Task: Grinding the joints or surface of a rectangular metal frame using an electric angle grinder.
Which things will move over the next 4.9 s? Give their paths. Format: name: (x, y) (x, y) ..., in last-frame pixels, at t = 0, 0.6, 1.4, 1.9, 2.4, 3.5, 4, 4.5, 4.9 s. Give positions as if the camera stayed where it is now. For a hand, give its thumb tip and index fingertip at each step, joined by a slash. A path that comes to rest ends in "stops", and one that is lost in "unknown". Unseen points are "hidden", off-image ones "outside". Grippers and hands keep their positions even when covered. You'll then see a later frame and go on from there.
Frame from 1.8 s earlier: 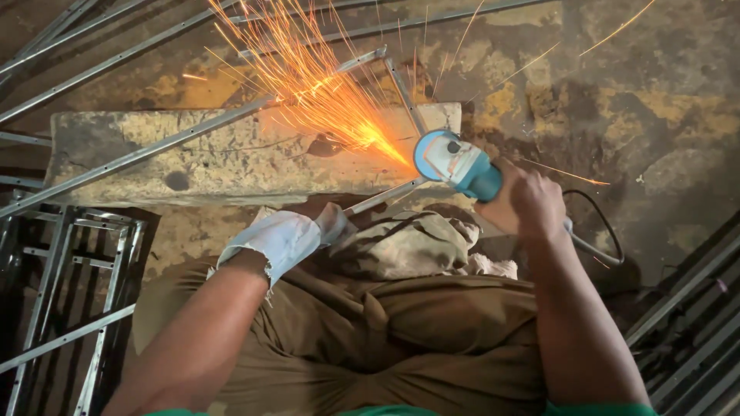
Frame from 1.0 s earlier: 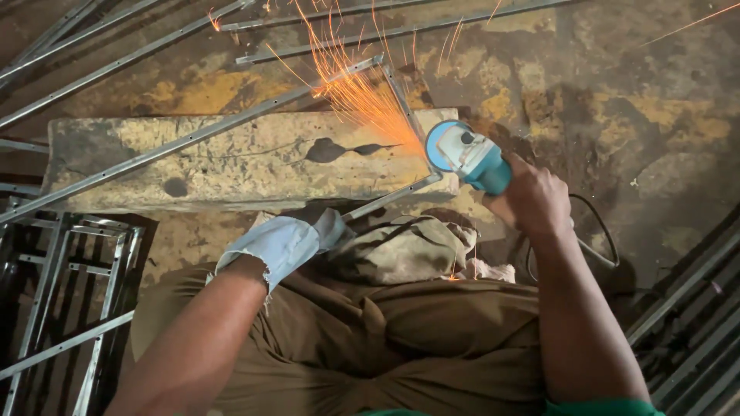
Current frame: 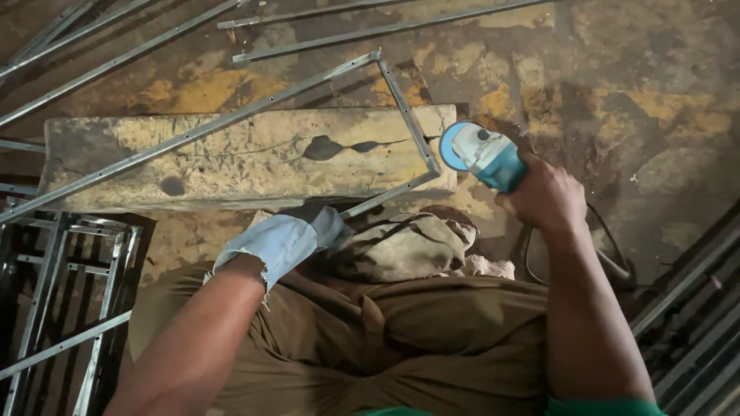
blue electric angle grinder: (487, 157) (462, 165) (465, 157) (465, 155) (478, 149) (457, 165) (472, 169) (468, 159) (467, 164)
left hand: (326, 218)/(307, 229) (310, 229)/(316, 220) (301, 234)/(311, 223) (309, 228)/(305, 225) (305, 237)/(307, 229) (331, 213)/(299, 243) (329, 221)/(312, 229) (322, 220)/(298, 241) (312, 224)/(300, 233)
right hand: (503, 196)/(519, 165) (479, 201)/(499, 167) (480, 197)/(502, 155) (476, 195)/(499, 154) (490, 192)/(511, 158) (475, 203)/(488, 167) (497, 206)/(507, 163) (484, 200)/(497, 157) (485, 201)/(499, 161)

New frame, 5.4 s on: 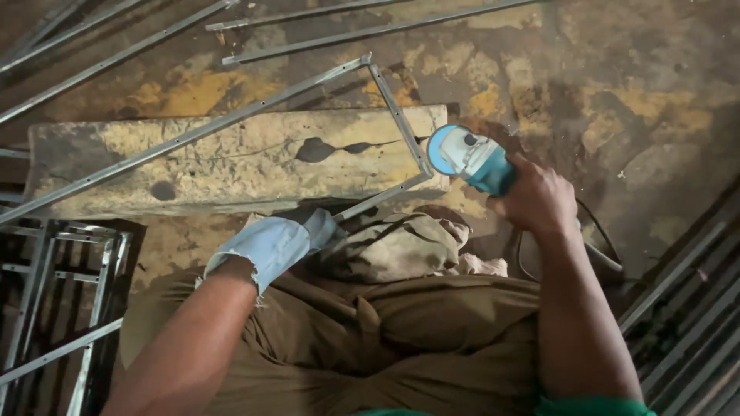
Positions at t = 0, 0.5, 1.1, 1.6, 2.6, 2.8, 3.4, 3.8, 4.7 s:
blue electric angle grinder: (474, 161) (458, 163) (452, 166) (484, 151) (440, 170) (448, 167) (465, 165) (461, 159) (490, 138)
left hand: (317, 231)/(314, 225) (323, 217)/(303, 228) (311, 224)/(302, 224) (315, 233)/(318, 226) (328, 209)/(297, 237) (329, 211)/(298, 239) (322, 222)/(299, 234) (297, 231)/(279, 239) (293, 213)/(271, 217)
right hand: (495, 200)/(508, 159) (474, 199)/(490, 160) (471, 201)/(483, 164) (496, 193)/(515, 155) (458, 206)/(474, 171) (465, 204)/(481, 174) (484, 203)/(498, 162) (478, 200)/(494, 170) (496, 182)/(519, 150)

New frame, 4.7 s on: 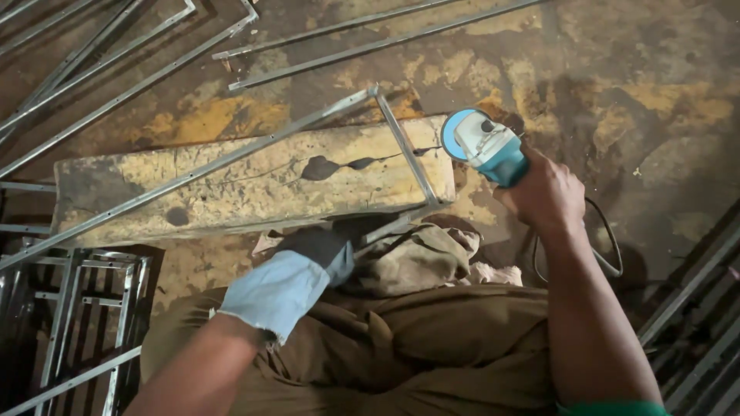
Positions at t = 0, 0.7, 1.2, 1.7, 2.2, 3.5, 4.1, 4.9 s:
blue electric angle grinder: (488, 148) (496, 132) (478, 122) (464, 126) (451, 130) stops
rectangular metal frame: (206, 169) (235, 156) (233, 161) (245, 157) (239, 163) (235, 160) stops
left hand: (298, 232)/(277, 237) (355, 205)/(314, 212) (382, 180)/(348, 114) (384, 193)/(356, 127) (351, 176)/(339, 137) (316, 152)/(318, 130) (324, 151)/(321, 127) (316, 137)/(331, 115)
right hand: (497, 192)/(518, 158) (501, 177)/(522, 140) (488, 166)/(511, 139) (479, 168)/(497, 125) (465, 171)/(483, 132) (468, 168)/(485, 134) stops

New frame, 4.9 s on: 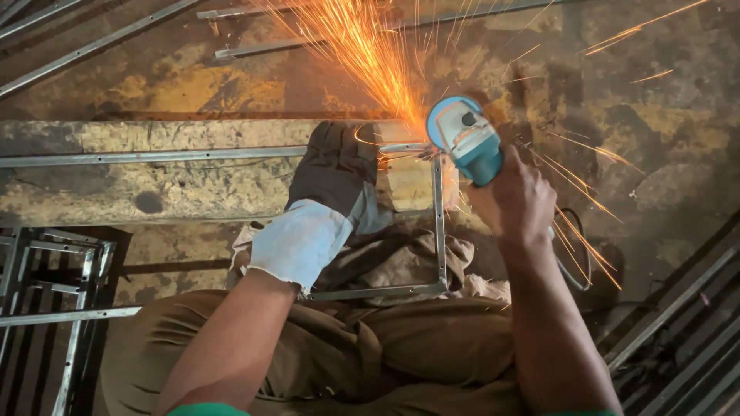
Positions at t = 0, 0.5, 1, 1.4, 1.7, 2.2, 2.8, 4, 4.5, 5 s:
left hand: (323, 138)/(343, 116) (325, 131)/(323, 136) (325, 141)/(330, 128) (326, 148)/(332, 122) (325, 136)/(330, 119) (322, 139)/(329, 127) (368, 155)/(371, 161) (326, 133)/(332, 116) (321, 134)/(327, 122) (322, 131)/(326, 121)
right hand: (478, 184)/(501, 156) (479, 185)/(499, 147) (475, 181)/(498, 152) (483, 183)/(505, 155) (480, 179)/(502, 153) (469, 186)/(495, 152) (488, 179)/(512, 139) (471, 172)/(505, 147) (470, 173)/(497, 148) (479, 173)/(498, 152)

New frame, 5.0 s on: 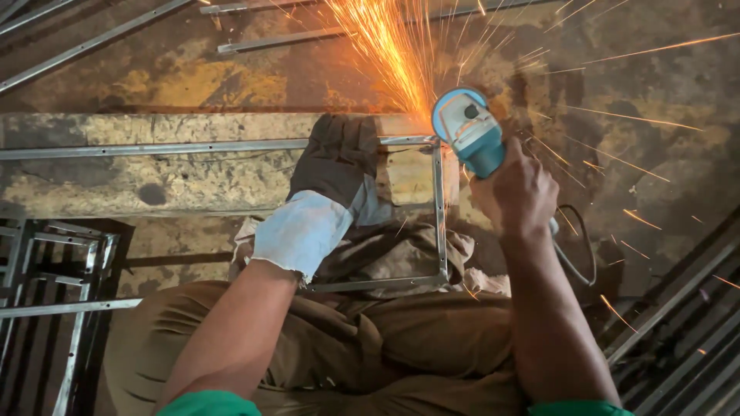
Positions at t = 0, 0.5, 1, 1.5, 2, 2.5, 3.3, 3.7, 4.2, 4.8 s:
blue electric angle grinder: (472, 132) (470, 138) (467, 138) (470, 131) (459, 140) (490, 142) (469, 133) stops
left hand: (321, 130)/(326, 121) (324, 132)/(331, 120) (324, 128)/(329, 122) (323, 134)/(332, 121) (322, 132)/(328, 123) (346, 155)/(338, 124) (327, 129)/(335, 114) (327, 121)/(329, 123) (329, 120)/(328, 124) (324, 124)/(327, 121)
right hand: (480, 173)/(499, 153) (486, 178)/(502, 155) (484, 173)/(502, 150) (476, 173)/(500, 149) (477, 178)/(499, 145) (488, 186)/(519, 149) (470, 170)/(502, 147) (468, 167)/(498, 144) (468, 168)/(497, 145) (474, 167)/(496, 148)

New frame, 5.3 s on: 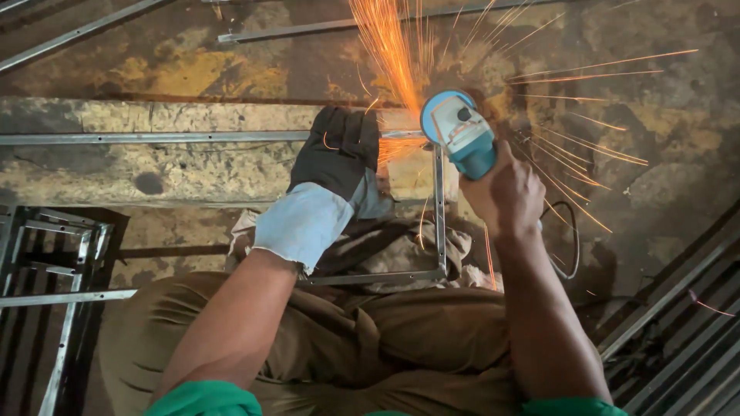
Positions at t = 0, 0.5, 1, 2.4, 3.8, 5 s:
blue electric angle grinder: (461, 134) (492, 150) (468, 132) (470, 126) (497, 140) (464, 124)
left hand: (327, 122)/(331, 116) (326, 132)/(352, 104) (326, 128)/(335, 109) (329, 126)/(340, 110) (374, 161)/(366, 122) (327, 123)/(342, 104)
right hand: (468, 171)/(496, 148) (491, 192)/(522, 158) (468, 174)/(502, 133) (476, 165)/(498, 145) (501, 184)/(526, 157) (467, 162)/(497, 133)

